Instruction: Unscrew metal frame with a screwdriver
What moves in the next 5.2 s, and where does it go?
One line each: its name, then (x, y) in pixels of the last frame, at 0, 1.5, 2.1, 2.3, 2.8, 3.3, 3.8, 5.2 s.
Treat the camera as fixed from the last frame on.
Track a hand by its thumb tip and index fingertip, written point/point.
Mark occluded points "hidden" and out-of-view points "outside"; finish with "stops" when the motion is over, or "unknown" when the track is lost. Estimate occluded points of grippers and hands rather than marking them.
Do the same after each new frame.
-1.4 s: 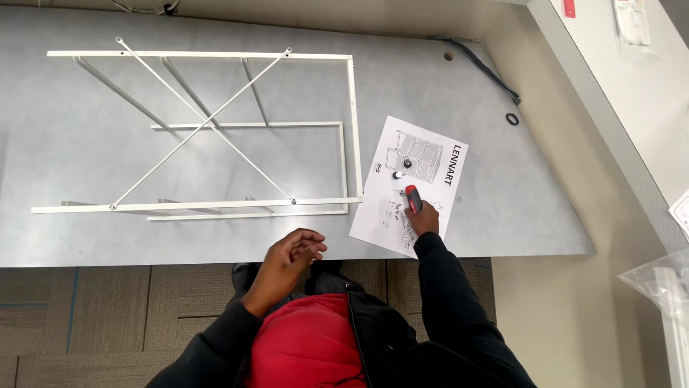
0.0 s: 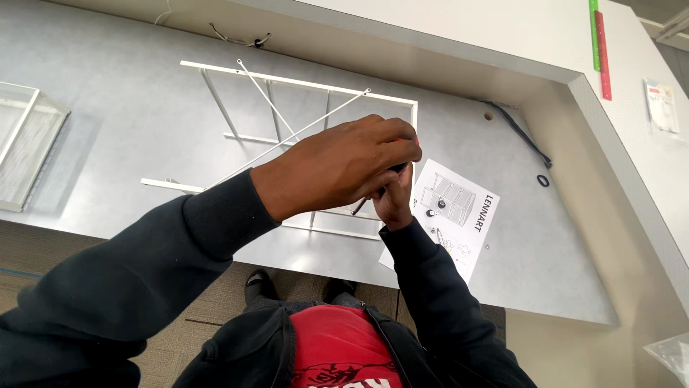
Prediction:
red and black screwdriver: (385, 179) hidden (361, 185) (363, 195) (364, 196) (369, 185) (372, 189) (379, 185)
left hand: (390, 171)/(410, 163) (374, 180)/(386, 165) (393, 162)/(398, 132) (356, 173)/(374, 184) (345, 173)/(379, 180) (362, 187)/(419, 145) (360, 187)/(369, 174) (348, 215)/(342, 211)
right hand: (381, 175)/(382, 151) (353, 210)/(347, 185) (340, 211)/(332, 186) (343, 203)/(346, 197) (339, 203)/(336, 178) (342, 204)/(341, 184) (341, 204)/(351, 186) (361, 208)/(367, 173)

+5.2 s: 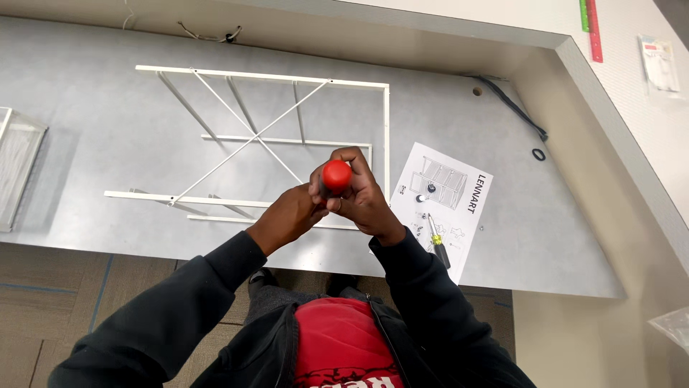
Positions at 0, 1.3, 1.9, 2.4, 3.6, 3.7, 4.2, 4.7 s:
red and black screwdriver: (335, 180) (521, 318) (454, 244) (409, 237) (397, 236) stops
white X-shaped cross brace: (256, 137) (256, 137) (256, 137) (256, 137) (190, 147) (172, 160) (68, 219) outside
left hand: (327, 210)/(321, 206) (403, 244)/(401, 231) (319, 267)/(324, 262) (290, 237)/(299, 231) (168, 178)/(178, 174) (151, 190)/(164, 184) (47, 265)/(71, 250) outside
right hand: (324, 204)/(331, 166) (528, 339)/(516, 305) (474, 250)/(483, 251) (417, 249)/(421, 254) (246, 252)/(244, 245) (229, 244)/(238, 226) (177, 242)/(181, 252) (75, 280)/(94, 288)

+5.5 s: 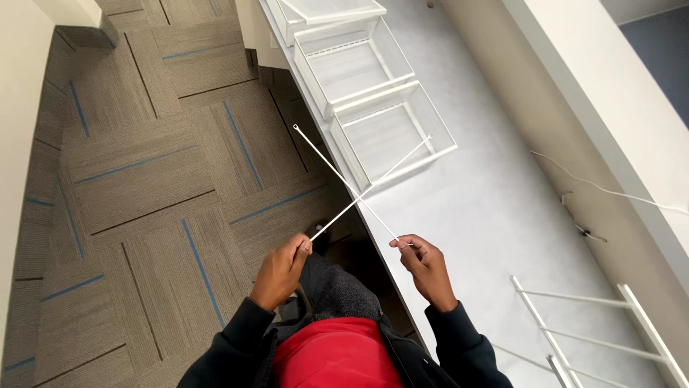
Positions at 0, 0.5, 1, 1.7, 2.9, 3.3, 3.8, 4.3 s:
white X-shaped cross brace: (358, 198) (355, 84) (373, 48) (358, 51) (369, 46) hidden hidden hidden
left hand: (306, 245)/(311, 252) (312, 132)/(314, 144) (339, 100)/(341, 110) (337, 102)/(332, 104) (352, 199)/(352, 204) (367, 279)/(367, 286) (402, 378)/(401, 386) outside
right hand: (400, 242)/(391, 245) (403, 131)/(394, 129) (424, 79)/(419, 80) (402, 87)/(416, 88) (350, 232)/(362, 242) (339, 311)/(348, 313) outside outside

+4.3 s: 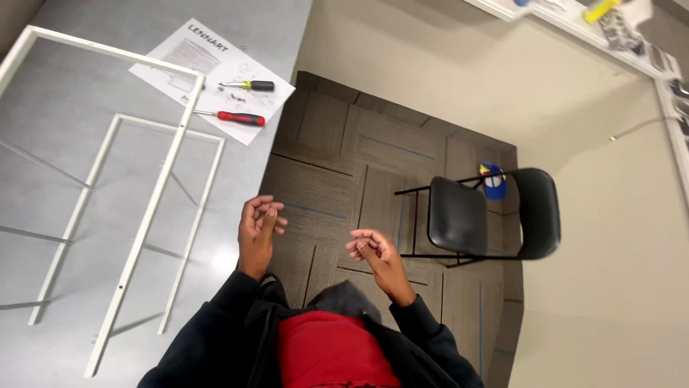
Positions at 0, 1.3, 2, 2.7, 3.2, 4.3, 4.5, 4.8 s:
red and black screwdriver: (233, 116) (233, 116) (233, 116) (237, 126) (289, 151) (280, 154) (275, 147) (277, 154)
white metal rack frame: (97, 199) (83, 237) (83, 194) (84, 184) (76, 182) (59, 197) (54, 196) (50, 197)
left hand: (272, 209)/(272, 199) (164, 231)/(171, 217) (133, 274)/(99, 291) (182, 305)/(174, 277) (243, 129)/(239, 121) (220, 136)/(211, 133) (217, 134)/(200, 130) (209, 138)/(198, 143)
right hand: (360, 243)/(353, 235) (144, 98)/(131, 101) (251, 144)/(246, 142) (248, 126)/(244, 135) (310, 146)/(300, 161) (300, 146)/(290, 158) (294, 161)/(285, 140) (296, 145)/(286, 173)

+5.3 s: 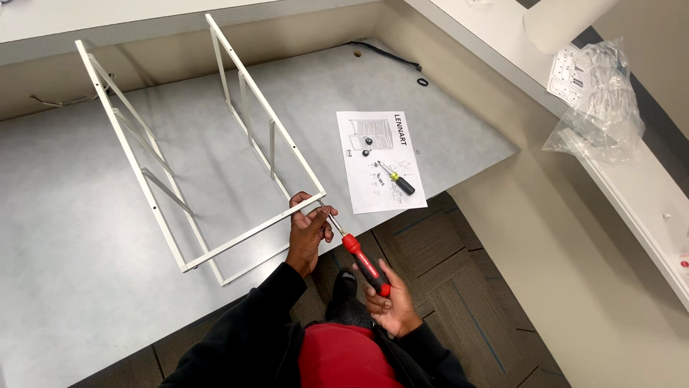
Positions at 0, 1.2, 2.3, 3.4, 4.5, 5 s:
red and black screwdriver: (358, 254) (346, 264) (336, 267) stops
white metal rack frame: (206, 161) (194, 165) stops
left hand: (327, 208)/(312, 201) (314, 215)/(302, 208) (309, 214)/(298, 206) (303, 209)/(296, 207) stops
right hand: (381, 261)/(352, 265) (370, 275)/(353, 277) (336, 299)/(350, 275) (352, 291)/(343, 282) (337, 296)/(346, 275) (344, 291)/(346, 273)

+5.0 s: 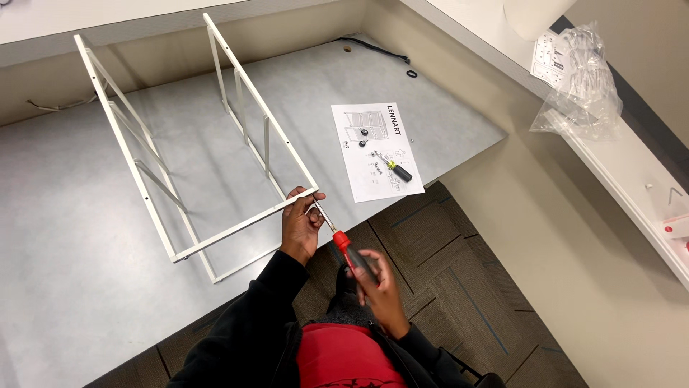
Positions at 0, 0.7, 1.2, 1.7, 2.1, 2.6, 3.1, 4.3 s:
red and black screwdriver: (347, 248) (347, 252) (359, 263) (375, 253) (390, 217) (382, 196) (379, 200) (348, 255)
white metal rack frame: (201, 155) (202, 157) (200, 154) (200, 154) (200, 154) (207, 153) (232, 140) (264, 139)
left hand: (312, 199)/(303, 193) (311, 204)/(310, 189) (331, 215)/(332, 210) (356, 205)/(366, 201) (343, 202)/(345, 198) (296, 221)/(289, 205) (302, 180)/(308, 173) (291, 233)/(291, 222)
right hand: (357, 270)/(357, 254) (361, 269)/(357, 257) (368, 283)/(367, 268) (379, 269)/(376, 255) (394, 231)/(394, 222) (385, 199)/(384, 198) (388, 201)/(381, 202) (366, 256)/(352, 252)

